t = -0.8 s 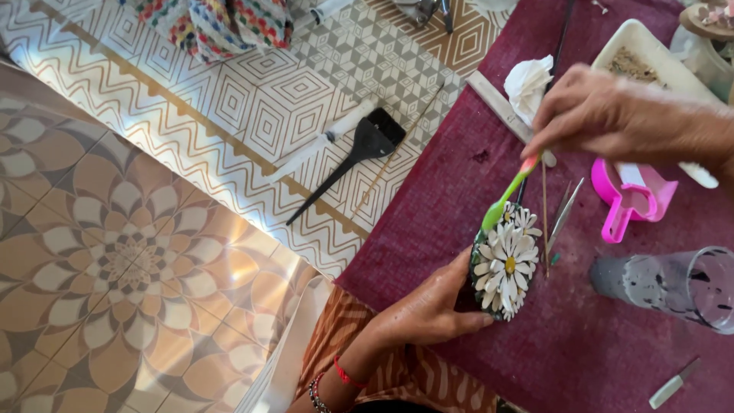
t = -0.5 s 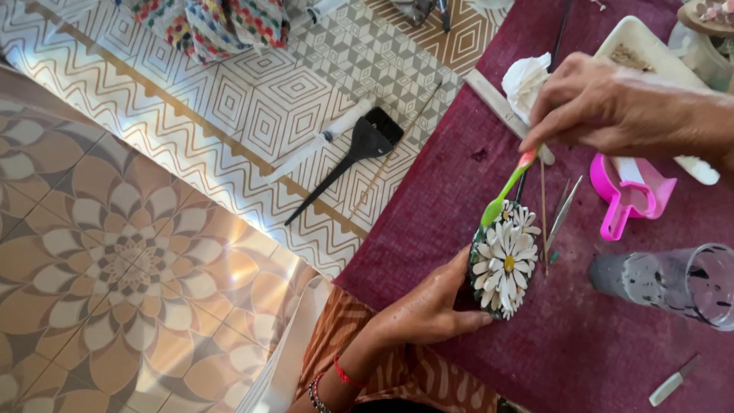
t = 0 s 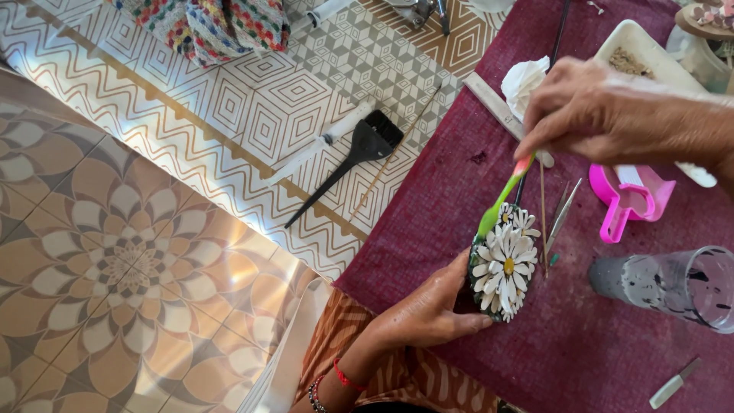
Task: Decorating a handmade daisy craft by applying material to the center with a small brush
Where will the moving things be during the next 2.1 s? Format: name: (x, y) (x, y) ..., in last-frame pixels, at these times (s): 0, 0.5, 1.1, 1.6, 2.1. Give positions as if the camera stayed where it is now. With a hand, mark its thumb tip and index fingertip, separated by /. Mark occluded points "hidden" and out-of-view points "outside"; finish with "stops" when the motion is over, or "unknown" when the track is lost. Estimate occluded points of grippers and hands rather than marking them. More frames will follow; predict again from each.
green and pink toothbrush: (510, 185) (518, 166) (516, 181) (515, 188) (515, 197)
right hand: (536, 148)/(514, 167) (553, 128)/(525, 143) (550, 150)/(523, 158) (554, 153)/(525, 162) (550, 163)/(524, 167)

